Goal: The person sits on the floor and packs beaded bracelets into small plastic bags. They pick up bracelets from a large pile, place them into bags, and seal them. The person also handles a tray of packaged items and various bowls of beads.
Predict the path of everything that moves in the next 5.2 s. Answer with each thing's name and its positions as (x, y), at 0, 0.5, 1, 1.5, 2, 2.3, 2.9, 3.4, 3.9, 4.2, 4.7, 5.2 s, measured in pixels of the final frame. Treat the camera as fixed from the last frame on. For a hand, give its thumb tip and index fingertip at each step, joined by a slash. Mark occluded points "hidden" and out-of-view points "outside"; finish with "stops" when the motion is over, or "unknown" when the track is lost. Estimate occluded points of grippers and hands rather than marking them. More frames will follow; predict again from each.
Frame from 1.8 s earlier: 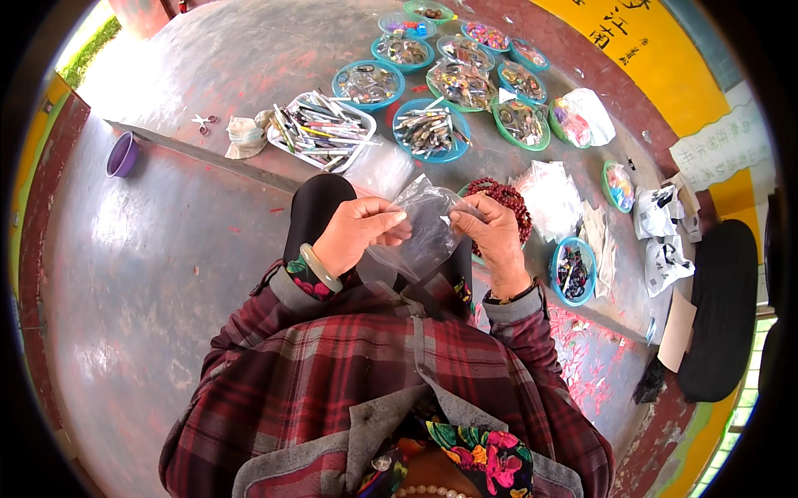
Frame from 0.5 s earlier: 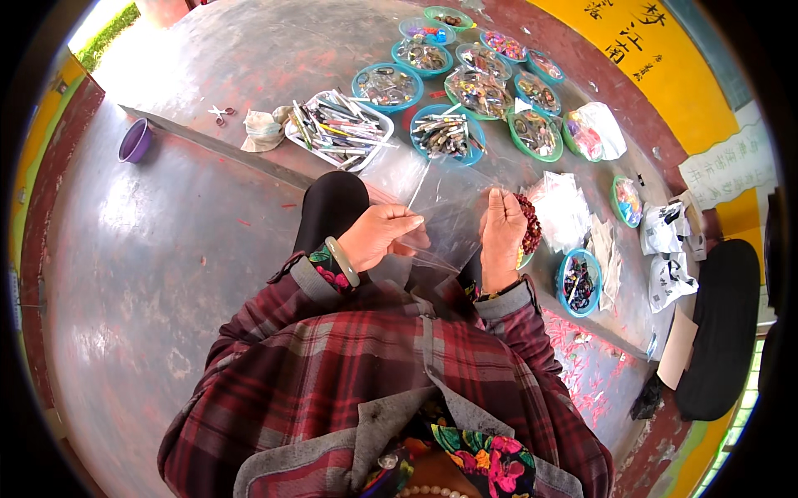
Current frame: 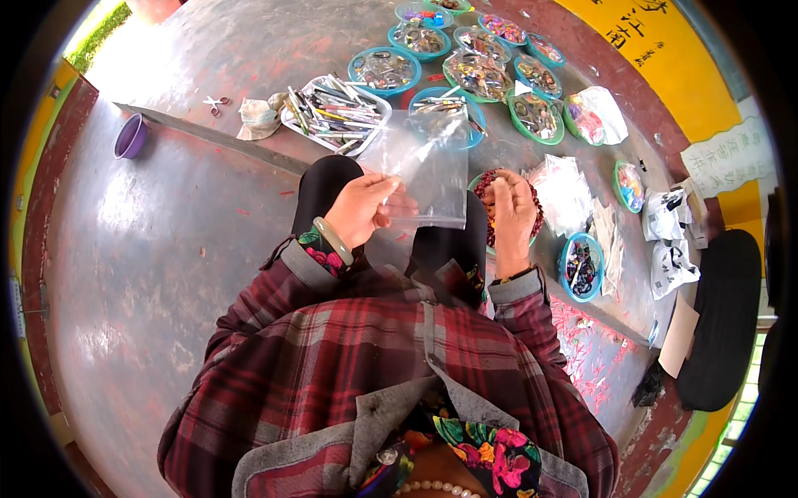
clear zip plastic bag: (425, 169) (415, 200) (407, 211) (410, 217) (404, 232) (406, 230) (409, 218) (405, 226) (404, 224) (400, 231) stops
left hand: (395, 181)/(403, 192) (378, 186)/(389, 192) (382, 188)/(391, 194) (393, 195)/(385, 178) (388, 220)/(397, 211) (390, 219)/(402, 214) (382, 214)/(394, 204) (385, 216)/(395, 209) (389, 206)/(388, 206) (394, 213)/(394, 212) (390, 205)/(391, 199) (393, 214)/(397, 195)
right hand: (494, 183)/(495, 174) (437, 225)/(441, 212) (440, 219)/(440, 213) (438, 218)/(437, 214) (420, 229)/(424, 227) (421, 227)/(424, 223) (437, 220)/(436, 219) (432, 221)/(424, 212) (451, 215)/(457, 199) (415, 232)/(416, 226) (405, 241)/(407, 233) (413, 229)/(415, 227)

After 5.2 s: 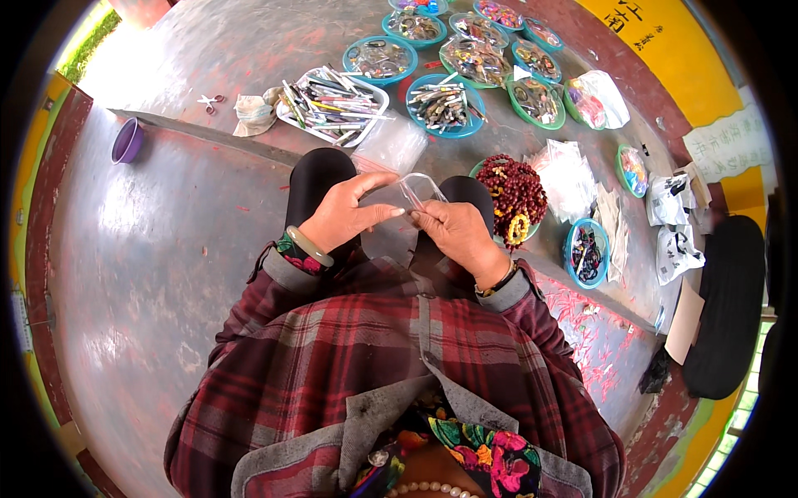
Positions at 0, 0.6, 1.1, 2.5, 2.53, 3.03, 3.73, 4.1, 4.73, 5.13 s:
clear zip plastic bag: (401, 227) (412, 229) (413, 230) (417, 238) (417, 237) (410, 230) (410, 210) (406, 222) (401, 235) (399, 232)
left hand: (394, 204)/(398, 185) (403, 220)/(398, 222) (402, 226)/(400, 226) (398, 222)/(402, 229) (399, 222)/(403, 229) (391, 217)/(398, 221) (380, 204)/(391, 209) (386, 219)/(392, 216) (390, 233)/(390, 221) (376, 223)/(376, 217)
right hand: (415, 219)/(417, 217) (432, 207)/(425, 203) (436, 197)/(430, 203) (443, 206)/(442, 201) (444, 204)/(445, 200) (440, 213)/(439, 207) (473, 195)/(472, 183) (443, 218)/(443, 203) (418, 234)/(412, 226) (428, 232)/(420, 221)

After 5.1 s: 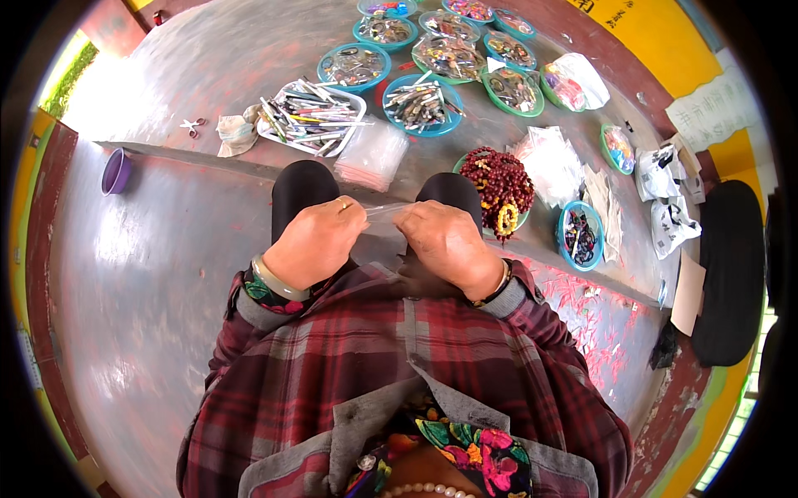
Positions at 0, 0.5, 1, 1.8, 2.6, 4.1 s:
clear zip plastic bag: (383, 234) (381, 228) (386, 232) (385, 224) (378, 182) (381, 230)
left hand: (359, 228)/(358, 222) (367, 214)/(374, 211) (371, 212)/(374, 211) (353, 190)/(364, 193) (363, 182)/(370, 173) (376, 195)/(386, 193)
right hand: (412, 232)/(402, 221) (409, 230)/(405, 220) (429, 219)/(422, 210) (441, 199)/(435, 200) (499, 190)/(503, 184) (415, 193)/(408, 177)

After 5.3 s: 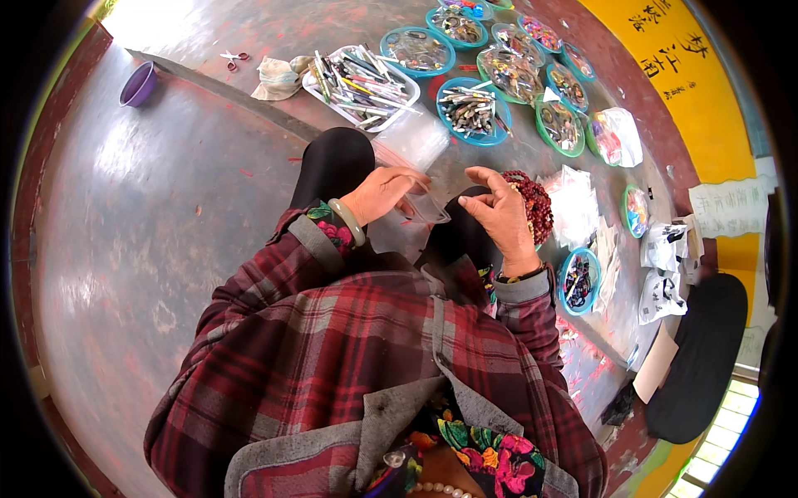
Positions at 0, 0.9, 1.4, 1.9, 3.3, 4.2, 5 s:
clear zip plastic bag: (409, 222) (445, 187) (443, 166) (429, 171) (423, 170) (429, 173) (447, 178)
dark red bead bracelet: hidden (441, 210) (433, 197) (426, 209) (425, 188) (432, 192) (449, 205)
left hand: (410, 181)/(425, 184) (407, 153)/(424, 157) (420, 188)/(431, 181) (412, 166)/(432, 175) (413, 168)/(425, 163) (421, 172)/(430, 169) (435, 186)/(449, 180)
right hand: (461, 202)/(468, 172) (465, 205)/(457, 193) (453, 209)/(448, 194) (450, 210)/(441, 201) (563, 296)/(563, 298) (555, 304)/(552, 303) (538, 263)/(531, 259)

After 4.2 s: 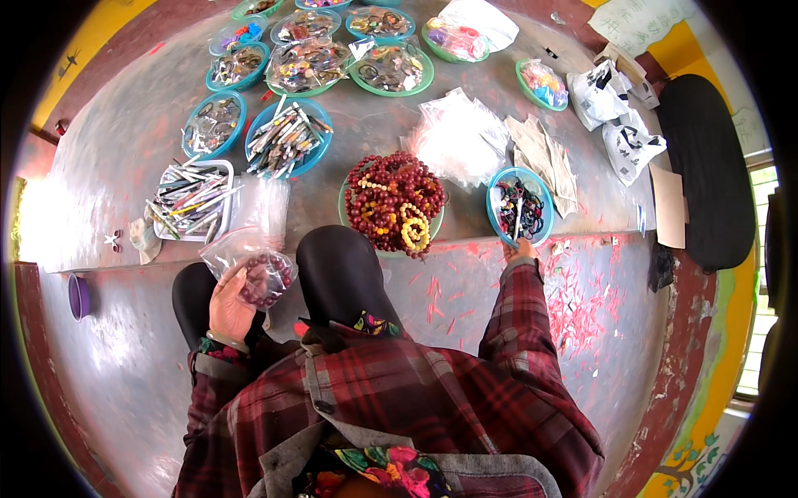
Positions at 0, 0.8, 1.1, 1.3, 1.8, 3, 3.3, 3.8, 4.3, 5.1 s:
clear zip plastic bag: (249, 265) (252, 270) (253, 282) (256, 290) (271, 286) (230, 278) (226, 274) (218, 269) (224, 268) (227, 264)
dark red bead bracelet: (264, 279) (272, 291) (276, 305) (274, 314) (280, 311) (256, 293) (249, 290) (240, 281) (247, 281) (252, 277)
small blue basket of dark trinkets: (519, 208) (503, 215) stops
left hand: (240, 274)/(249, 260) (246, 288)/(258, 268) (257, 295)/(270, 276) (259, 307)/(273, 286) (257, 300)/(274, 283) (192, 279)/(218, 248) (181, 278)/(204, 248) (181, 272)/(203, 244) (190, 268)/(214, 244) (198, 264)/(223, 244)
right hand: (517, 237)/(514, 237) (442, 239)/(436, 235) (302, 293)/(291, 265) (282, 310)/(273, 282) (288, 293)/(277, 286) (283, 291)/(268, 270) (309, 267)/(297, 259) (393, 245)/(380, 248) (397, 240)/(393, 238) (399, 240)/(396, 238)

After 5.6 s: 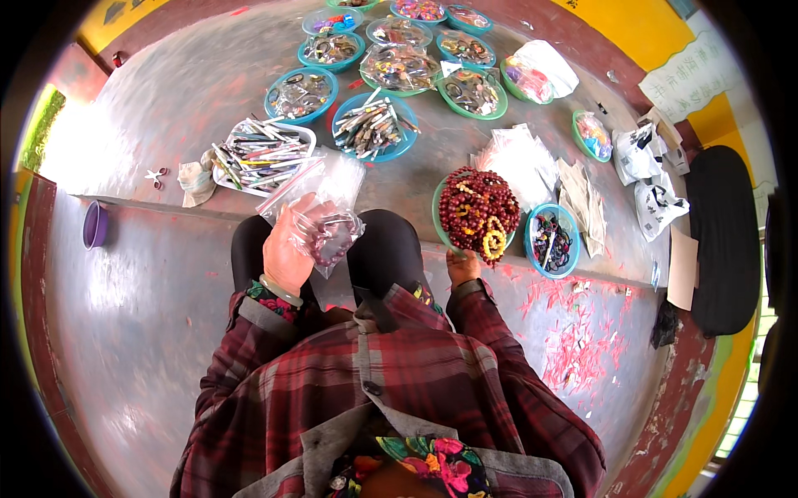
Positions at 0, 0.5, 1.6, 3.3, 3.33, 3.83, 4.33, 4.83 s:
clear zip plastic bag: (313, 219) (290, 213) (244, 162) (134, 248) (130, 256) (128, 263) (131, 248) (156, 221)
dark red bead bracelet: (334, 235) (312, 230) (266, 174) (154, 240) (149, 247) (142, 255) (145, 245) (173, 232)
green basket of bead bracelets: (476, 213) (489, 215) (488, 192) stops
blue basket of pens: (374, 127) (374, 127) (371, 126) (218, 191) (208, 200) (170, 218) (174, 187) (134, 191)
left hand: (284, 206)/(312, 196) (256, 207)/(286, 192) (213, 163)/(240, 146) (124, 269)/(125, 242) (122, 275)/(122, 248) (121, 281)/(122, 254) (123, 266)/(130, 238) (137, 233)/(155, 208)
right hand: (465, 249)/(464, 248) (474, 249)/(466, 244) (417, 146)/(416, 144) (291, 179)/(287, 182) (275, 188)/(272, 191) (214, 219)/(211, 222) (211, 189)/(210, 190) (201, 166)/(202, 189)

